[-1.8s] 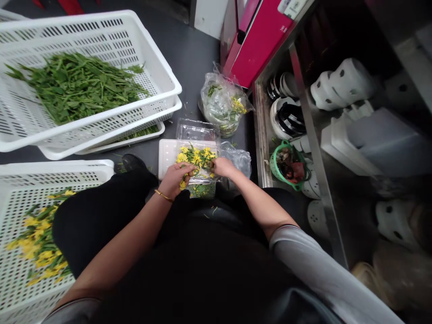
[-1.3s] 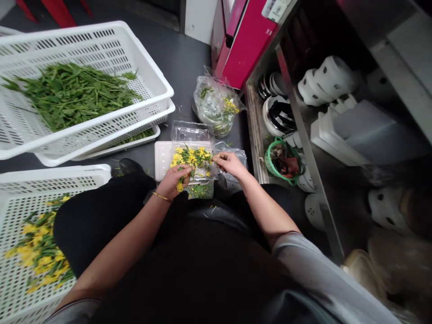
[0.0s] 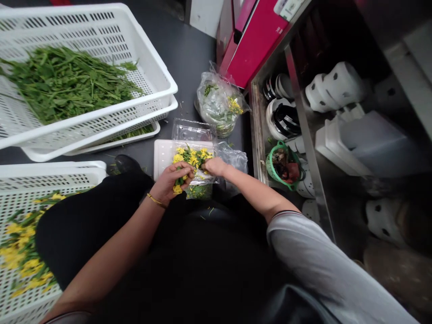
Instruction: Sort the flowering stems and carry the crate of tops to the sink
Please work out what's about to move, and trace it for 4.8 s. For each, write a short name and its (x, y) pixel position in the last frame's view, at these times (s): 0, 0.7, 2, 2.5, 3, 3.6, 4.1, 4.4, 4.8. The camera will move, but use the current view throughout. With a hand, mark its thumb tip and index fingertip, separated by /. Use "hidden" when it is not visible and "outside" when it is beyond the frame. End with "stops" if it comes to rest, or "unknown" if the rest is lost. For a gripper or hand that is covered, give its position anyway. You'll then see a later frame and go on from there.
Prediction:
bunch of yellow flowering stems: (179, 184) (192, 198) (169, 179) (186, 190) (188, 202) (183, 190) (186, 192) (189, 188) (191, 191)
left hand: (191, 170)/(191, 170) (209, 188)/(204, 190) (182, 164)/(181, 165) (204, 186)/(202, 186) (205, 197)/(203, 199) (190, 178)/(195, 180) (198, 176)/(199, 177) (192, 167)/(200, 173) (197, 178)/(203, 176)
right hand: (208, 170)/(207, 171) (212, 190)/(208, 188) (203, 173)/(201, 173) (204, 183)/(205, 185) (207, 194)/(205, 192) (212, 164)/(210, 165) (207, 162)/(210, 162) (205, 178)/(207, 178) (213, 160)/(213, 160)

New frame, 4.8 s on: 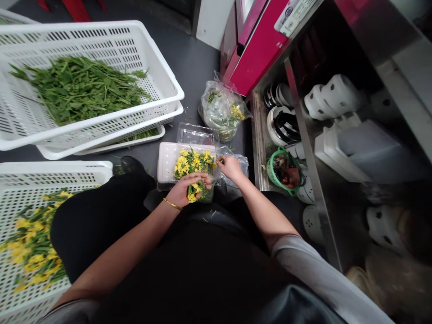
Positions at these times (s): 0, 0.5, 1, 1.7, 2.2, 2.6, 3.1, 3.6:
left hand: (201, 178)/(206, 176) (195, 170)/(198, 175) (207, 180)/(201, 182) (197, 179)/(197, 175) (203, 175)/(199, 178) (205, 178)/(201, 180) (202, 181)/(201, 183) (200, 174)/(200, 175)
right hand: (216, 162)/(216, 163) (207, 171)/(209, 171) (203, 189)/(211, 192) (213, 203)/(213, 197) (207, 169)/(207, 168) (207, 184)/(207, 185) (210, 192)/(209, 193) (209, 166)/(209, 166)

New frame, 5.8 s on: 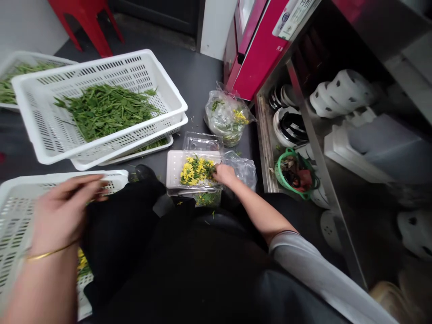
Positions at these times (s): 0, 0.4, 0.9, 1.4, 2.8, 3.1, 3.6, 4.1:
bunch of yellow flowering stems: hidden (204, 181) (203, 186) (209, 190) (191, 173) (205, 187) (194, 185) (200, 197)
left hand: (128, 182)/(129, 174) (208, 178)/(205, 179) (205, 180)/(202, 181) (210, 187)/(206, 187) (201, 173)/(196, 175) (211, 190)/(210, 191) (201, 177)/(200, 180) (214, 188)/(214, 193)
right hand: (215, 173)/(216, 169) (207, 181)/(207, 181) (206, 191)/(209, 194) (208, 180)/(211, 180) (214, 170)/(214, 171) (216, 189)/(216, 192) (211, 207)/(220, 206) (207, 167)/(209, 169)

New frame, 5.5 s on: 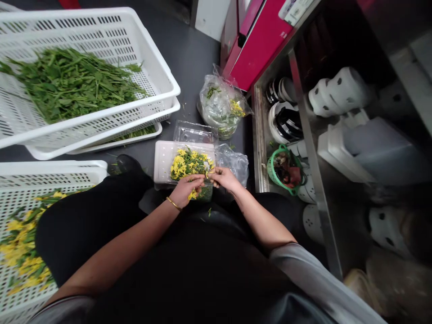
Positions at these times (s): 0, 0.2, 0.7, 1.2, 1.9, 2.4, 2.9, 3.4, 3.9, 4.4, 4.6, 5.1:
bunch of yellow flowering stems: (194, 193) (192, 191) (186, 190) (194, 192) (193, 195) (204, 194) (199, 198) (184, 183) (190, 189) (193, 192) (194, 196) (204, 207)
left hand: (205, 180)/(205, 177) (201, 177)/(201, 175) (197, 175)/(198, 173) (207, 187)/(207, 190) (204, 182)/(205, 184) (212, 193)/(211, 179) (211, 191)/(209, 195) (195, 170)/(195, 172) (205, 175)/(201, 177) (207, 176)/(202, 180) (209, 184)/(204, 187) (212, 210)/(206, 211)
right hand: (205, 174)/(210, 176) (210, 187)/(213, 188) (212, 202)/(211, 198) (195, 170)/(194, 169) (207, 170)/(207, 172) (209, 186)/(210, 186) (214, 196)/(215, 197) (203, 172)/(205, 171) (202, 184)/(204, 182) (206, 178)/(206, 179) (206, 186)/(211, 187) (208, 194)/(210, 191)

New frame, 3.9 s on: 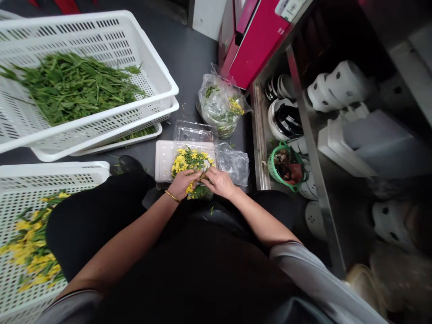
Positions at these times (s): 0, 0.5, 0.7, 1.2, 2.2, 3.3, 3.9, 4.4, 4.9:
bunch of yellow flowering stems: (191, 186) (193, 189) (194, 193) (205, 204) (194, 194) (192, 188) stops
left hand: (205, 173)/(201, 175) (207, 173)/(202, 177) (209, 180)/(204, 184) (212, 207)/(207, 207) (208, 183)/(211, 186) (198, 175)/(200, 178) (202, 175)/(200, 179) (208, 182)/(204, 184) (204, 177)/(203, 178)
right hand: (203, 182)/(204, 180) (206, 175)/(206, 177) (206, 183)/(211, 184) (208, 191)/(210, 188) (207, 168)/(208, 168) (209, 183)/(212, 181) (205, 175)/(207, 179) (211, 170)/(212, 173) (206, 168)/(206, 167)

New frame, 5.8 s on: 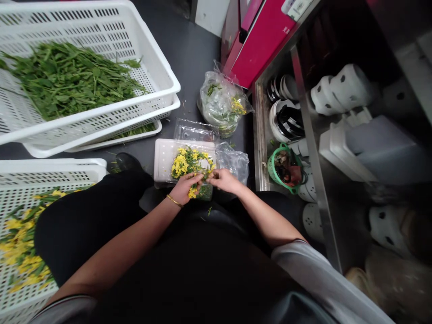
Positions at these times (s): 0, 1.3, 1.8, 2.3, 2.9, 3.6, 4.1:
bunch of yellow flowering stems: (194, 191) (174, 172) (175, 173) (179, 176) (185, 199) (188, 195) (194, 196)
single yellow flower sprig: hidden hidden hidden hidden (201, 232) (203, 224) (211, 190)
left hand: (204, 177)/(202, 178) (182, 161)/(180, 163) (182, 162)/(181, 164) (189, 163)/(187, 164) (202, 190)/(205, 186) (204, 189)/(204, 185) (210, 191)/(210, 185)

